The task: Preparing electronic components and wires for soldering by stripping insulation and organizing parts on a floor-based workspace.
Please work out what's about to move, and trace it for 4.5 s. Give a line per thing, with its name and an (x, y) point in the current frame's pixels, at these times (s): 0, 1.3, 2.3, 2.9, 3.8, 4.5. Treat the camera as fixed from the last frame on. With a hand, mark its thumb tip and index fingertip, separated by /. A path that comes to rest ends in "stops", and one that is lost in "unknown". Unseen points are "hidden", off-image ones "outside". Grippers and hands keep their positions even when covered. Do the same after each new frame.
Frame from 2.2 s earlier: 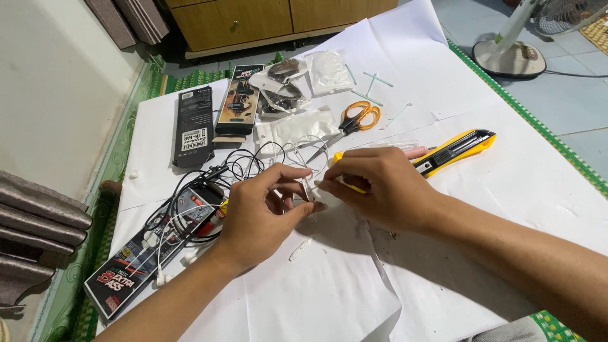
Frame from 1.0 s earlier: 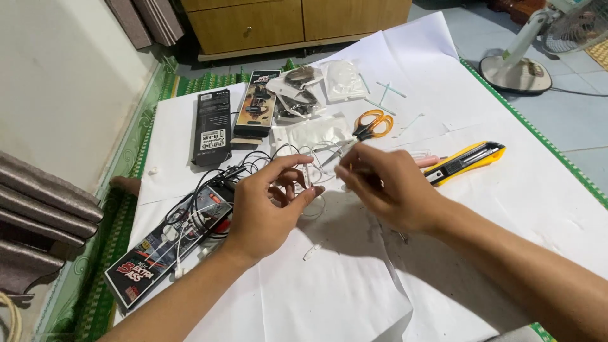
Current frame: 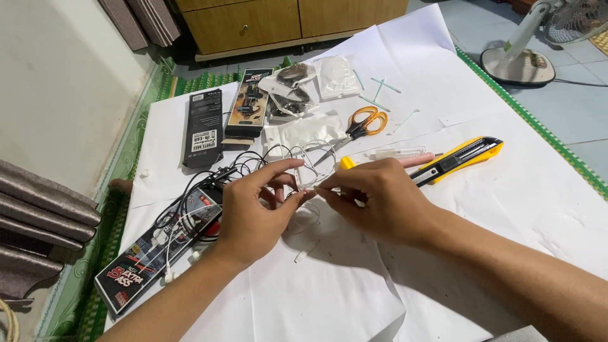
small white cotton swab: (313, 189) (316, 172) (316, 182) stops
right hand: (332, 196)/(319, 190) (331, 180)/(325, 181) (332, 192)/(320, 180) (332, 193)/(320, 183) (332, 185)/(324, 181) (334, 187)/(327, 184)

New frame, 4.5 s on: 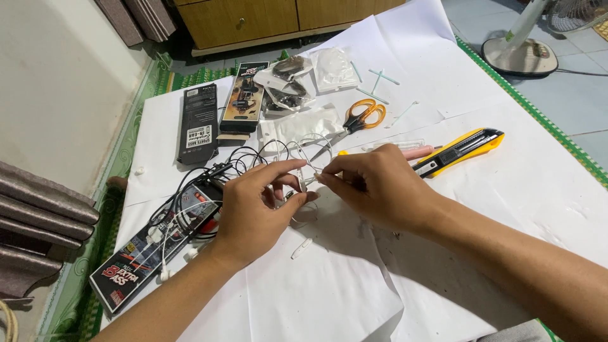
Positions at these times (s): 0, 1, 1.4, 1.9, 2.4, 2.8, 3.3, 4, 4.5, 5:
white earphone cable with inline remote: (301, 181) (301, 180) (306, 185) (303, 180) (288, 183) (301, 194) (304, 196) (301, 191) (301, 195) (303, 197)
small white cotton swab: (313, 178) (310, 174) (314, 164) (338, 132) (324, 157) (311, 178) (313, 180) (314, 181) hidden hidden
left hand: (305, 198)/(302, 163) (306, 198)/(304, 164) (308, 206)/(310, 170) (316, 195)/(306, 168) (281, 168)/(300, 197) (292, 175)/(312, 212) (300, 177)/(315, 216) (296, 172)/(310, 212) (294, 175)/(307, 216) (294, 178)/(311, 214)
right hand: (330, 180)/(323, 177) (324, 172)/(332, 188) (328, 163)/(333, 174) (345, 134)/(344, 150) (352, 130)/(354, 169) (321, 175)/(340, 199) (323, 175)/(342, 201) (326, 181)/(345, 187) (314, 198)/(319, 208) (315, 197)/(316, 199)

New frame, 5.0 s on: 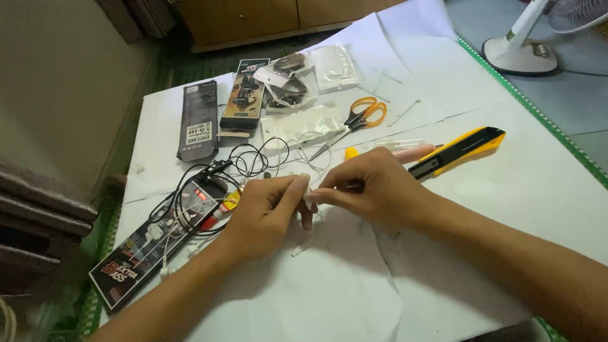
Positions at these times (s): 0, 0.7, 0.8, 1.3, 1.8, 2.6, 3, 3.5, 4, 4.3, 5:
white earphone cable with inline remote: (308, 198) (307, 195) (306, 195) (305, 194) (304, 194) (305, 193) (306, 188) (304, 186) (297, 184) (299, 190) (297, 189)
small white cotton swab: hidden (312, 187) (311, 187) (312, 195) (311, 188) (312, 192) (315, 175) (311, 175) (305, 176) (305, 179) (306, 185)
left hand: (299, 178)/(315, 214) (299, 174)/(313, 213) (298, 175)/(311, 215) (299, 175)/(311, 214) (297, 175)/(311, 214) (297, 175)/(310, 213) (299, 173)/(313, 200) (297, 173)/(310, 200) (291, 168)/(299, 196) (293, 176)/(306, 199) (292, 174)/(305, 197)
right hand: (320, 197)/(321, 199) (328, 190)/(314, 190) (330, 190)/(314, 189) (330, 199)/(314, 200) (331, 194)/(315, 190) (327, 196)/(314, 199) (330, 175)/(321, 177) (325, 174)/(314, 174) (323, 182)/(312, 185) (322, 181)/(310, 183) (325, 188)/(312, 188)

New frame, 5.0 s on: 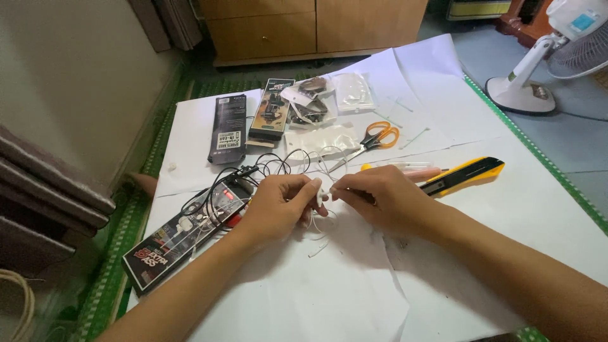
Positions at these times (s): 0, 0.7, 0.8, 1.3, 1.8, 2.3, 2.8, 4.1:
left hand: (316, 182)/(326, 203) (319, 184)/(326, 206) (317, 184)/(323, 204) (318, 186)/(325, 205) (322, 187)/(328, 190) (319, 181)/(326, 197) (318, 184)/(324, 200) (330, 220)/(331, 189)

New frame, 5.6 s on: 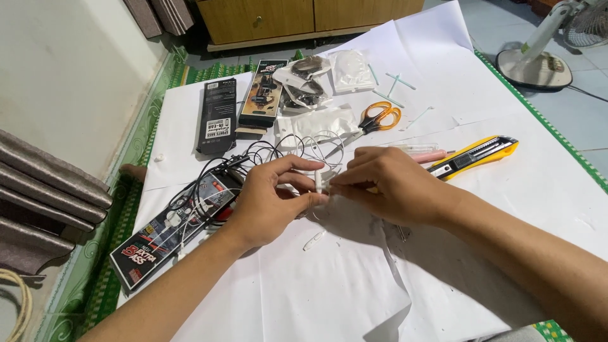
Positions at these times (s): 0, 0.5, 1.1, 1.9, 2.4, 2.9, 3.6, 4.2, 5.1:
small white cotton swab: (327, 178) (328, 176) (332, 173) (329, 178) (332, 179) (361, 126) (350, 155) (354, 147) (360, 144)
left hand: (324, 203)/(324, 171) (328, 204)/(326, 170) (332, 209)/(333, 175) (326, 203)/(327, 170) (325, 206)/(328, 173) (354, 249)/(349, 184) (310, 240)/(302, 242) (319, 236)/(305, 226) (311, 190)/(312, 184)
right hand: (343, 187)/(337, 193) (344, 183)/(336, 187) (347, 176)/(339, 173) (341, 181)/(343, 189) (341, 177)/(341, 181) (363, 133)/(365, 141) (352, 163)/(361, 170) (358, 156)/(366, 163) (362, 150)/(376, 173)

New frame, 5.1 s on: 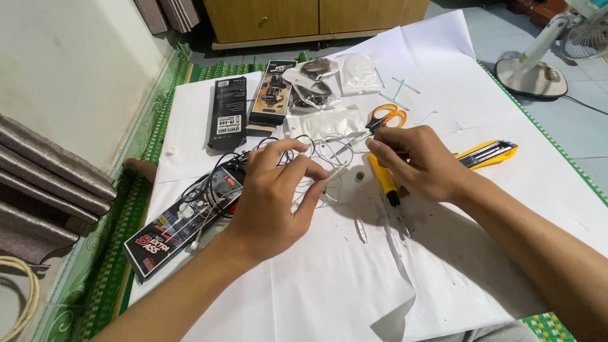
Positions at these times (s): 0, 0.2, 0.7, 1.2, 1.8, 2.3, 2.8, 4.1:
small white cotton swab: (369, 142) (363, 154) (338, 164) (334, 164) (336, 175) (339, 176) (337, 177) (341, 161)
left hand: (322, 183)/(324, 178) (324, 179)/(329, 154) (329, 184)/(336, 161) (335, 189)/(333, 158) (337, 193)/(334, 161) (336, 194)/(336, 161) (334, 194)/(334, 160) (337, 198)/(336, 165)
right hand: (370, 147)/(383, 169) (364, 158)/(382, 183) (347, 168)/(352, 182) (342, 169)/(350, 181) (345, 182)/(345, 194) (345, 183)/(345, 194) (346, 186)/(346, 194) (352, 160)/(347, 169)

